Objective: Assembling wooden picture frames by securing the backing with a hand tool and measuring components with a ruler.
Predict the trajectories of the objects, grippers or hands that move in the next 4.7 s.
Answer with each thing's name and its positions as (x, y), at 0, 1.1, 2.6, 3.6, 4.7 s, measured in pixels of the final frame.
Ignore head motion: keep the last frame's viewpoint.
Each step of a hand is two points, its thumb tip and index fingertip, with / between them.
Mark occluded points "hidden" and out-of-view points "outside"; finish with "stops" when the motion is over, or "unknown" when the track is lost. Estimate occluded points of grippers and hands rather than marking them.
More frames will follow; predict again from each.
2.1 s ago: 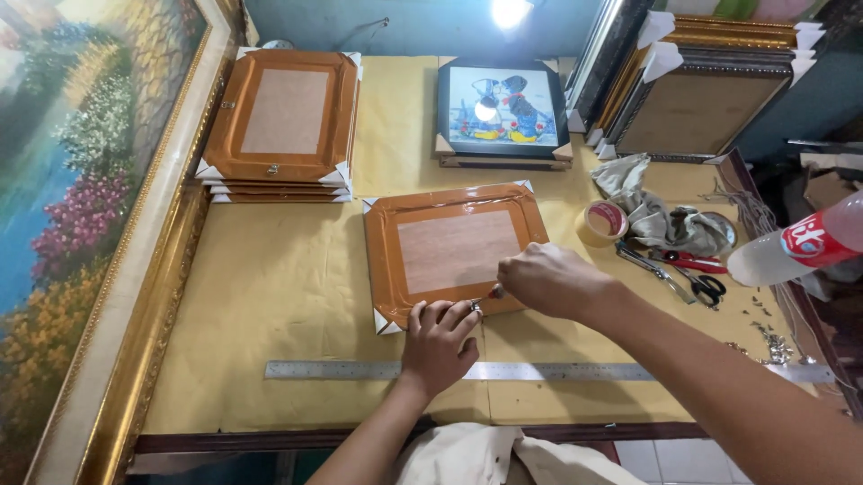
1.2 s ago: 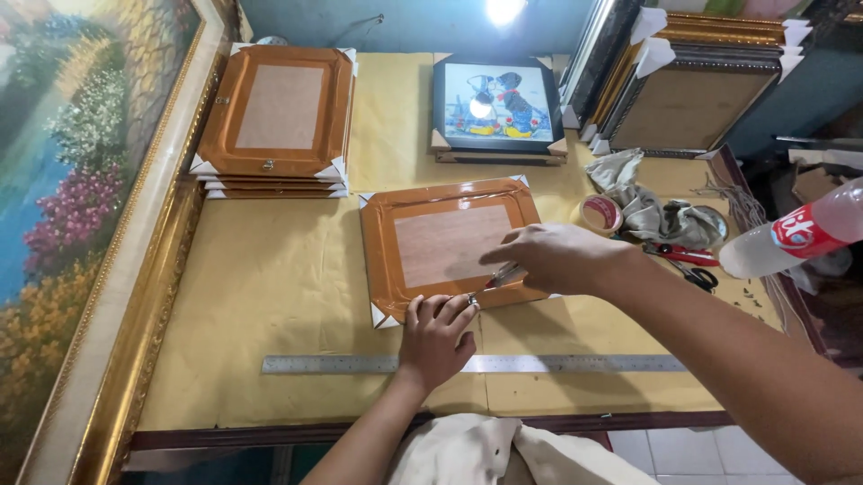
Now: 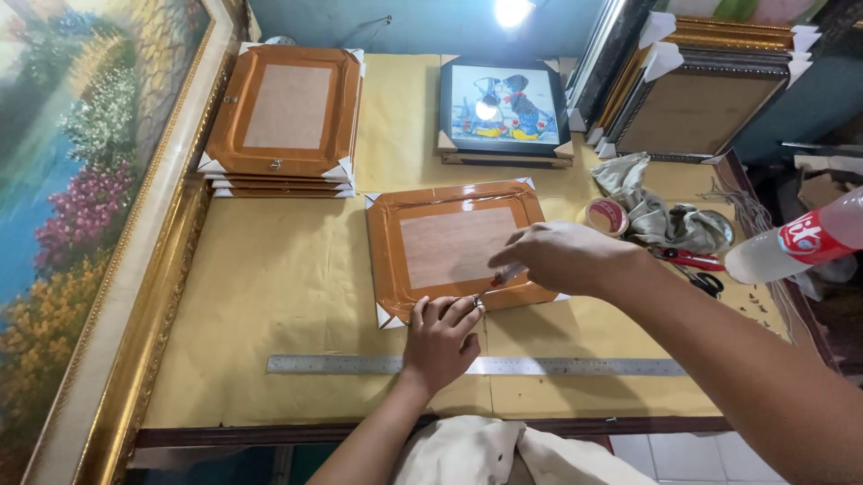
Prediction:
right hand: (536, 271)/(499, 268) (525, 280)/(522, 256) (519, 269)/(514, 280) (522, 278)/(498, 277) (526, 277)/(490, 256)

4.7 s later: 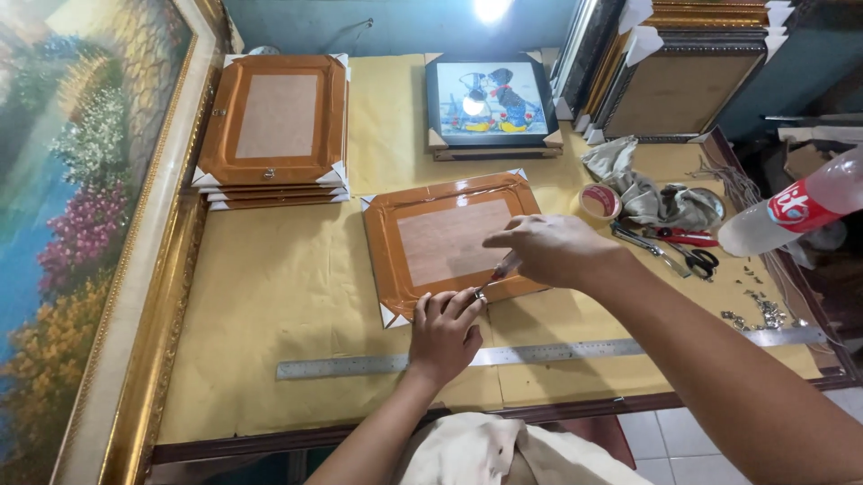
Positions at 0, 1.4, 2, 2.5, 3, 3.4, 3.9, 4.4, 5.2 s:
right hand: (527, 265)/(489, 248) (514, 258)/(511, 264) (512, 257)/(513, 268) (496, 252)/(509, 272) (522, 258)/(495, 282) (505, 267)/(497, 254) (502, 261)/(524, 265) (511, 270)/(516, 276) (504, 274)/(499, 254)

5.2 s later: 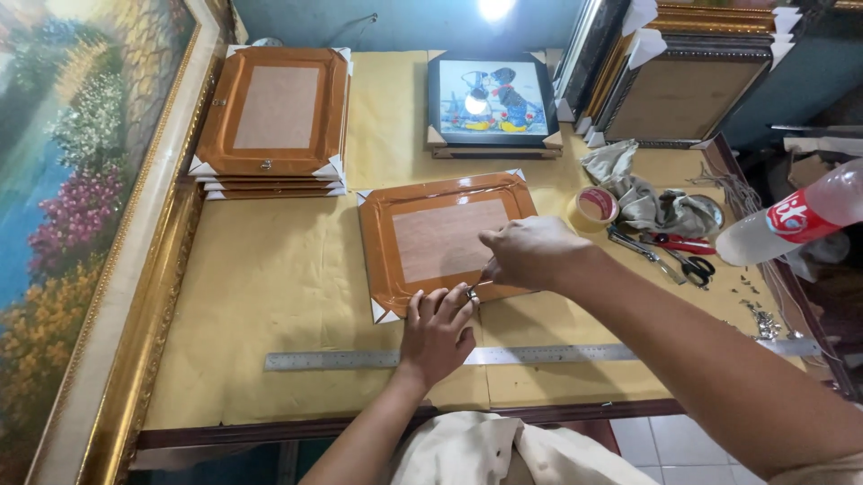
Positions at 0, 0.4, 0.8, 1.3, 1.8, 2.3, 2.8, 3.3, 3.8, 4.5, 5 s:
right hand: (495, 274)/(491, 254) (503, 259)/(508, 265) (502, 267)/(487, 280) (509, 264)/(489, 275) (522, 266)/(489, 255) (501, 268)/(496, 256) (492, 261)/(515, 262) (513, 256)/(515, 265) (522, 272)/(519, 277) (492, 256)/(509, 264) (501, 259)/(512, 268)

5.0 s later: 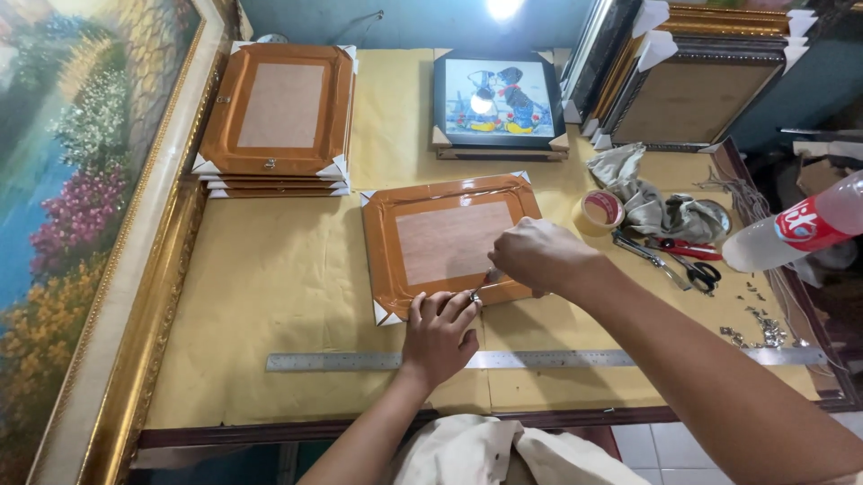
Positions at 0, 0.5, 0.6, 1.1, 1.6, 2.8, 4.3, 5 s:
right hand: (505, 264)/(515, 273) (503, 274)/(490, 281) (486, 270)/(494, 284) (499, 266)/(496, 280) (517, 271)/(492, 266) (514, 272)/(499, 280) (505, 267)/(509, 275) (504, 282)/(509, 261)

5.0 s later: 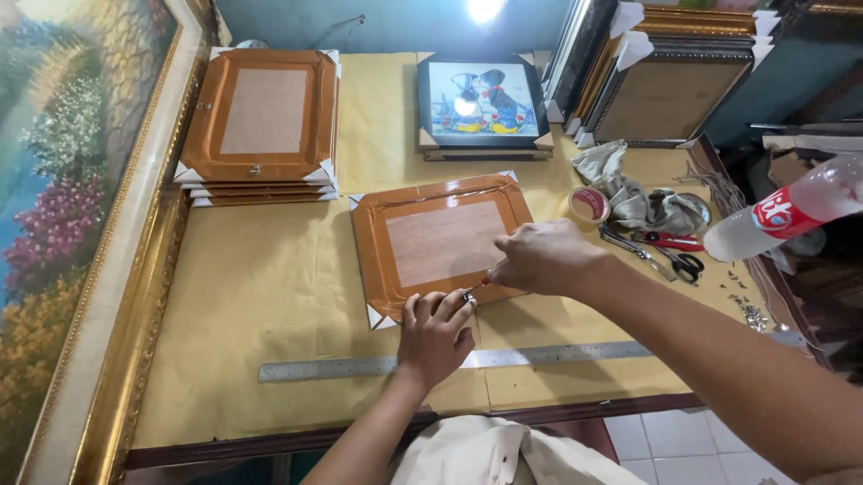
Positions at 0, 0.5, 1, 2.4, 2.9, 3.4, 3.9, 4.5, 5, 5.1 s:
right hand: (500, 279)/(503, 257) (489, 257)/(517, 262) (503, 256)/(512, 266) (513, 276)/(476, 246) (476, 265)/(507, 261) (488, 264)/(498, 262) (501, 259)/(502, 267) (501, 266)/(490, 271) (491, 272)/(482, 284) (490, 268)/(500, 276)

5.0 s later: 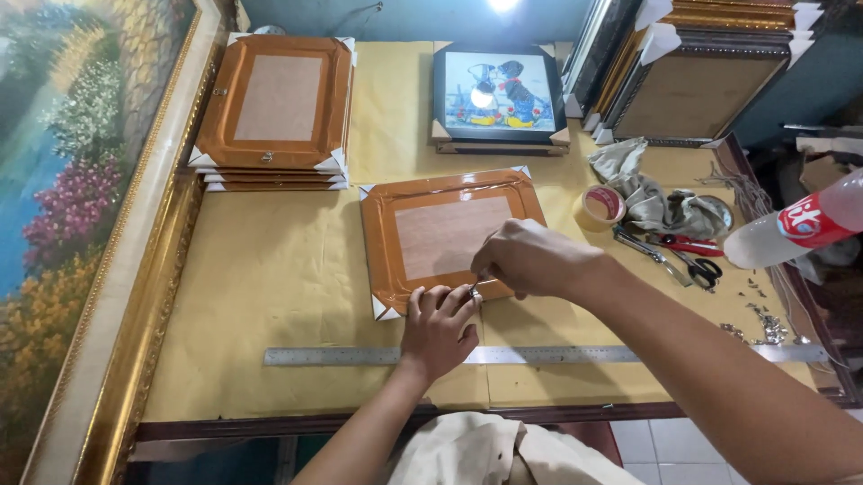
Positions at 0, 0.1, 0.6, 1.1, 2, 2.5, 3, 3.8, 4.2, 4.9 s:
right hand: (494, 270)/(485, 281) (494, 266)/(504, 275) (494, 266)/(493, 278) (502, 269)/(485, 281) (487, 260)/(514, 265) (501, 270)/(501, 275) (514, 271)/(504, 272) (479, 264)/(510, 256) (489, 261)/(502, 273) (491, 268)/(504, 268)

